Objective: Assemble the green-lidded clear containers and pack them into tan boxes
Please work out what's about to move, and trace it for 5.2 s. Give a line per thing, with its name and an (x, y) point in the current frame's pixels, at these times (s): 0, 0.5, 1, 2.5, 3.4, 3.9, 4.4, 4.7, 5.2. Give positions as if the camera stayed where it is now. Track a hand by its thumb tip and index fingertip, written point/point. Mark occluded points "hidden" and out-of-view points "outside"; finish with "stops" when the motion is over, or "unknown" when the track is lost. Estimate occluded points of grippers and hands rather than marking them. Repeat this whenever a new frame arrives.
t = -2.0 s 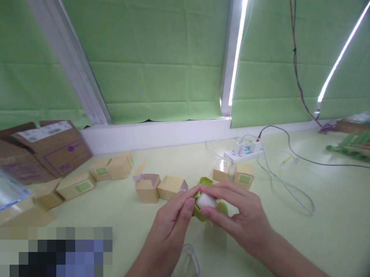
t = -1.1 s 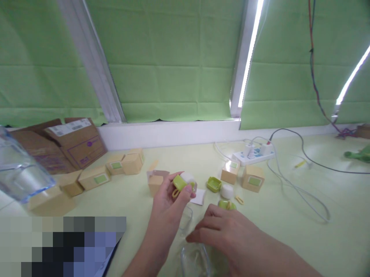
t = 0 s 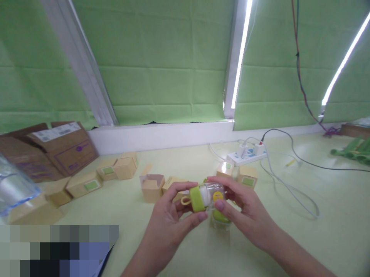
green lid with yellow loop: (197, 199) (201, 200) (202, 206) (214, 190) (220, 191) (220, 184) (224, 182) (228, 179) (216, 177)
clear container with smiley sticker: (215, 195) (214, 197) (215, 205) (230, 199) (240, 201) (234, 196) (231, 194) (232, 191) (217, 186)
small tan box: (172, 186) (172, 186) (172, 186) (189, 189) (199, 200) (209, 197) (218, 203) (227, 203) (216, 197)
left hand: (208, 214)/(198, 189) (207, 214)/(203, 188) (204, 210)/(199, 196) (178, 189)/(193, 177) (197, 202)/(202, 182) (206, 204)/(209, 176) (210, 207)/(212, 179) (215, 207)/(215, 179) (208, 202)/(202, 171)
right hand: (214, 201)/(208, 181) (212, 212)/(206, 181) (209, 225)/(202, 189) (212, 208)/(210, 178) (216, 216)/(215, 179) (213, 199)/(215, 172) (208, 199)/(221, 175) (210, 198)/(228, 176) (217, 191)/(216, 172)

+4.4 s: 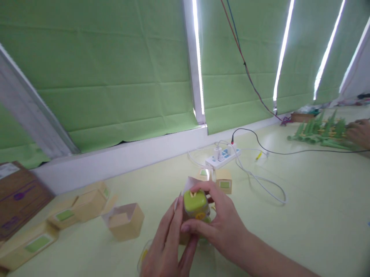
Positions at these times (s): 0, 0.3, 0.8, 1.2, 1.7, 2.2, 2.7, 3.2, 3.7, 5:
green lid with yellow loop: (195, 202) (199, 197) (186, 199) (177, 211) (185, 212) hidden hidden hidden hidden hidden
clear container with smiley sticker: (201, 216) (201, 212) (185, 212) hidden hidden hidden hidden hidden hidden hidden
small tan box: (186, 233) (195, 230) (182, 228) (174, 225) (187, 229) (188, 238) (186, 244) (184, 243) (177, 251) (225, 201)
left hand: (188, 232)/(182, 202) (192, 231)/(185, 202) (184, 227)/(168, 198) (181, 227)/(167, 200) (179, 226)/(175, 203) (178, 228)/(180, 215) (177, 229)/(175, 214) (175, 227)/(173, 209) (172, 230)/(179, 222) (156, 225)/(161, 218)
right hand: (181, 227)/(191, 195) (183, 225)/(199, 193) (189, 214)/(185, 194) (195, 208)/(196, 187) (195, 217)/(190, 197) (193, 220)/(190, 197) (193, 204)/(193, 209) (191, 217)/(183, 221) (189, 239)/(177, 233) (225, 210)/(219, 183)

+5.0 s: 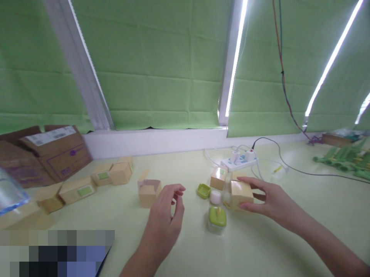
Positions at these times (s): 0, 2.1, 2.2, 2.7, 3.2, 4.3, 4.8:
small tan box: (241, 195) hidden hidden (250, 178) stops
assembled green-lidded clear container: (217, 220) (217, 220) (217, 220) (217, 220) (217, 218) (231, 170) (227, 186)
small tan box: (219, 178) (219, 178) (219, 178) (219, 178) (219, 178) (214, 166) (190, 205)
clear container with smiley sticker: (174, 214) (189, 207) (190, 206) (188, 203) (188, 204) hidden hidden
white rounded insert: (216, 197) (216, 197) (214, 194) (206, 200) (207, 200) (207, 200) hidden
left hand: (180, 198)/(185, 194) (188, 210)/(191, 196) (189, 209)/(191, 195) (188, 208)/(190, 195) (189, 208)/(190, 195) (222, 166)/(218, 156) (195, 204)/(191, 177)
right hand: (240, 204)/(236, 180) (220, 190)/(217, 186) (218, 193)/(215, 188) (207, 203)/(208, 199) (213, 234)/(211, 211) (235, 159)/(225, 160) (242, 180)/(216, 167)

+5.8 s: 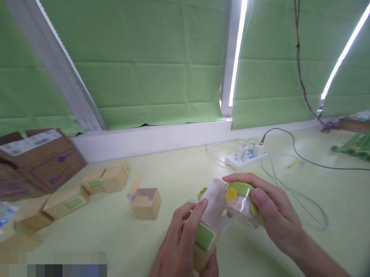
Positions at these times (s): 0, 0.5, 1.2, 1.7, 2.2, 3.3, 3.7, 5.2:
assembled green-lidded clear container: (243, 202) (228, 217) (212, 224) hidden hidden hidden hidden hidden
small tan box: (203, 242) (210, 248) (205, 249) (191, 236) (204, 251) (202, 253) (200, 244) (221, 180)
clear container with smiley sticker: hidden (192, 206) (192, 206) (192, 206) (192, 206) (192, 206) (192, 206) (189, 218)
left hand: (198, 244)/(205, 204) (202, 245)/(209, 207) (200, 245)/(204, 204) (197, 233)/(187, 211) (205, 236)/(203, 219) (199, 237)/(201, 238) (193, 226)/(195, 224) (191, 221)/(190, 202)
right hand: (245, 193)/(225, 184) (228, 247)/(219, 197) (232, 219)/(219, 206) (217, 226)/(209, 209) (212, 225)/(214, 206) (212, 255)/(198, 245) (209, 249)/(193, 217) (240, 208)/(231, 213)

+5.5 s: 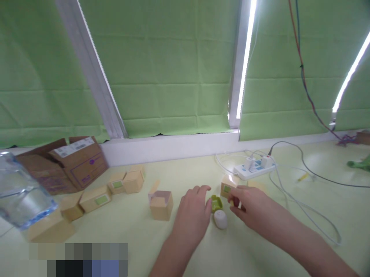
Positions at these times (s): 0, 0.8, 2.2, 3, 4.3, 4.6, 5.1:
green lid: (216, 204) (215, 196) (216, 220) (216, 219) (222, 213) (218, 213) (224, 215)
small yellow loop: (231, 203) (229, 199) hidden hidden (213, 213) (209, 214) (212, 215)
left hand: (209, 201)/(212, 192) (211, 190)/(208, 197) (229, 235)/(218, 209) (224, 234)/(219, 206) (217, 215)/(212, 212) (216, 212)/(211, 215) (216, 216)/(211, 223)
right hand: (236, 205)/(232, 209) (226, 200)/(226, 199) (221, 216)/(217, 217) (221, 225)/(216, 229) (222, 211)/(218, 216) (226, 208)/(222, 212) (220, 228)/(218, 203)

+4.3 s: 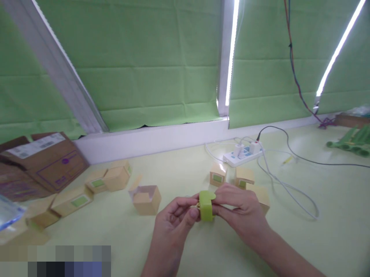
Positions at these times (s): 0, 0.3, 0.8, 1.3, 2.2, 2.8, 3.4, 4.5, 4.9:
green lid: (206, 205) (203, 206) (209, 207) (205, 204) (191, 202) (190, 204) (192, 202) (195, 205) (196, 207)
white rounded insert: hidden hidden hidden hidden (206, 194) (201, 200) (201, 201) (202, 206) (203, 209)
small yellow loop: (197, 206) (193, 208) (196, 209) (192, 205) (185, 207) (180, 208) (184, 208) hidden hidden
left hand: (201, 208)/(197, 205) (199, 206)/(196, 208) (200, 209)/(195, 217) (197, 207)/(197, 193) (190, 201)/(189, 187) (194, 203)/(193, 193) (198, 204)/(193, 196) (193, 204)/(199, 193) (192, 203)/(200, 194)
right hand: (206, 204)/(201, 209) (210, 200)/(207, 204) (205, 221)/(202, 195) (199, 222)/(197, 192) (205, 200)/(206, 188) (201, 206)/(199, 193) (200, 211)/(199, 195) (201, 215)/(196, 200) (203, 213)/(195, 201)

